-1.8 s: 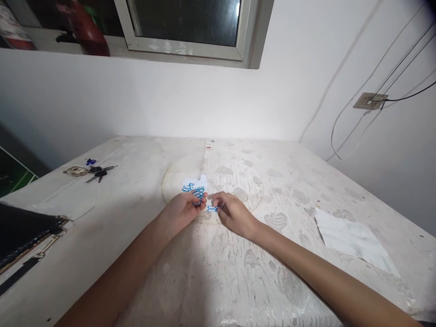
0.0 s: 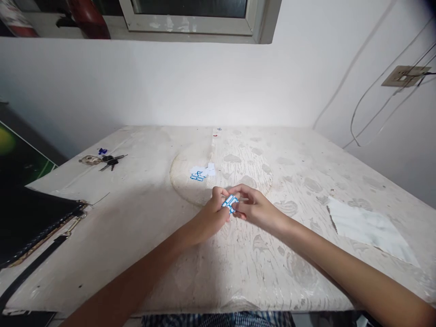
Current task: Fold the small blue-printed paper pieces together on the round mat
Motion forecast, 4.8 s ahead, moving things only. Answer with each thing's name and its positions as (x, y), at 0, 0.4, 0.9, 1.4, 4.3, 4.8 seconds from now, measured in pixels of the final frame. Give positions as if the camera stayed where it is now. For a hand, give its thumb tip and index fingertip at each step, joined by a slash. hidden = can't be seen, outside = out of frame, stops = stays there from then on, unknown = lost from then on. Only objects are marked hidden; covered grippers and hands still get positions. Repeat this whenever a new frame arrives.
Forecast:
left hand: (227, 209)/(227, 200) (226, 201)/(235, 196) (227, 205)/(224, 209) (222, 199)/(223, 205) (232, 199)/(231, 193) (235, 206)/(229, 195)
right hand: (233, 205)/(228, 196) (238, 198)/(234, 197) (235, 202)/(225, 193) (235, 201)/(229, 201) (237, 185)/(241, 186) (242, 183)/(233, 183)

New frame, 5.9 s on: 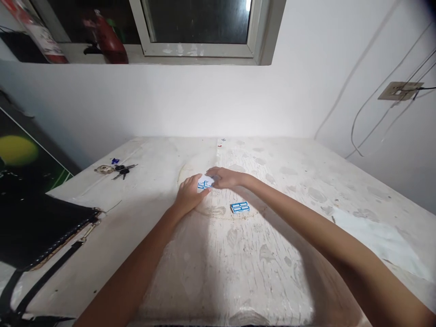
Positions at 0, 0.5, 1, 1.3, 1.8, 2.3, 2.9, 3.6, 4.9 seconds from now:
blue-printed paper piece: (203, 185) (208, 191) (207, 189) (213, 184) (226, 188) stops
left hand: (208, 188)/(203, 175) (213, 194)/(210, 178) (212, 191)/(210, 180) (215, 184)/(211, 178) (210, 176)/(204, 173) (226, 184)/(219, 178) (219, 186)/(218, 182) (230, 194)/(224, 183) (229, 196)/(227, 183)
right hand: (217, 186)/(207, 179) (218, 196)/(210, 187) (215, 190)/(212, 184) (219, 181)/(218, 179) (248, 182)/(247, 179) (244, 189)/(246, 190) (253, 206)/(242, 207) (251, 215)/(241, 209) (245, 196)/(241, 198)

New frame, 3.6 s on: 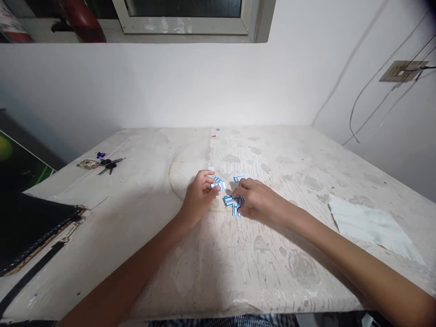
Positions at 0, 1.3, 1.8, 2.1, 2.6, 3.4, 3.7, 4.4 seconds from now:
blue-printed paper piece: hidden hidden (199, 190) (200, 191) (201, 190) (236, 192) (234, 197) hidden
left hand: (222, 186)/(216, 175) (220, 189)/(218, 175) (203, 192)/(200, 188) (203, 194)/(201, 192) (205, 193)/(203, 187) (219, 185)/(211, 176) (218, 186)/(213, 176) (227, 196)/(228, 200)
right hand: (244, 207)/(234, 201) (237, 188)/(233, 190) (239, 187)/(237, 180) (241, 185)/(237, 181) (243, 185)/(236, 183) (241, 186)/(242, 191) (239, 191)/(242, 194) (242, 190)/(234, 194)

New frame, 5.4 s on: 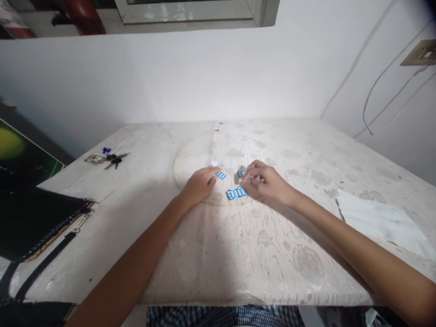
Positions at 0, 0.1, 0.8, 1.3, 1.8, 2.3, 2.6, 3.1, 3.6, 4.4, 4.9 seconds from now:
blue-printed paper piece: (221, 175) (221, 176) (219, 178) (220, 176) (232, 175) (238, 186) hidden hidden hidden hidden hidden
left hand: (215, 175)/(222, 170) (216, 176)/(223, 172) (217, 179)/(217, 169) (219, 179)/(221, 171) (232, 178)/(227, 169) (218, 172)/(215, 165) (226, 178)/(223, 167) (221, 181)/(226, 172) (208, 187)/(209, 174) (226, 191)/(232, 193) (231, 192)/(236, 191)
right hand: (255, 181)/(241, 185) (254, 180)/(242, 184) (253, 180)/(241, 182) (254, 176)/(243, 178) (240, 177)/(233, 171) (242, 178)/(242, 181) (241, 178)/(236, 172) (244, 183)/(239, 185) (254, 186)/(240, 188) (237, 189)/(232, 184) (238, 192)/(235, 183)

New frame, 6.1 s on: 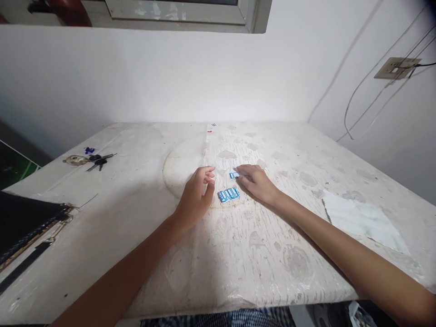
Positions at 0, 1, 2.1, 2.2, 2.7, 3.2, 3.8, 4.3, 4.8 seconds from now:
blue-printed paper piece: (234, 175) (227, 186) (217, 174) (223, 180) (230, 192) hidden hidden hidden hidden
paper piece with white back: hidden hidden hidden hidden hidden hidden (241, 182) (239, 181) (229, 181)
left hand: (215, 179)/(215, 170) (226, 185)/(226, 193) (212, 175)/(207, 189) (218, 179)/(212, 193) (209, 173)/(217, 177) (210, 175)/(218, 179) (213, 177)/(221, 180) (214, 178)/(222, 182) (227, 188)/(226, 179)
right hand: (242, 176)/(234, 172) (233, 182)/(229, 169) (241, 182)/(228, 179) (238, 181)/(227, 175) (232, 187)/(227, 188) unknown

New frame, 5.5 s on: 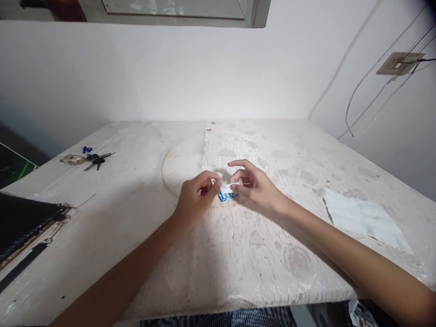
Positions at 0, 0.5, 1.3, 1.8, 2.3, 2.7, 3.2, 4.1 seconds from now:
paper piece with white back: hidden hidden hidden hidden (247, 183) (245, 182) (246, 182) (232, 190)
left hand: (222, 183)/(221, 186) (215, 175)/(214, 178) (216, 177)/(218, 177) (222, 185)/(224, 184) (229, 196)/(227, 187) (230, 199)/(229, 192) (230, 201)/(231, 187) (230, 202)/(228, 178)
right hand: (232, 187)/(228, 168) (231, 188)/(227, 188) (243, 184)/(230, 183) (231, 185)/(226, 186) (255, 184)/(248, 174) (254, 185)/(248, 182) (255, 187)/(244, 175) (241, 185)/(229, 188)

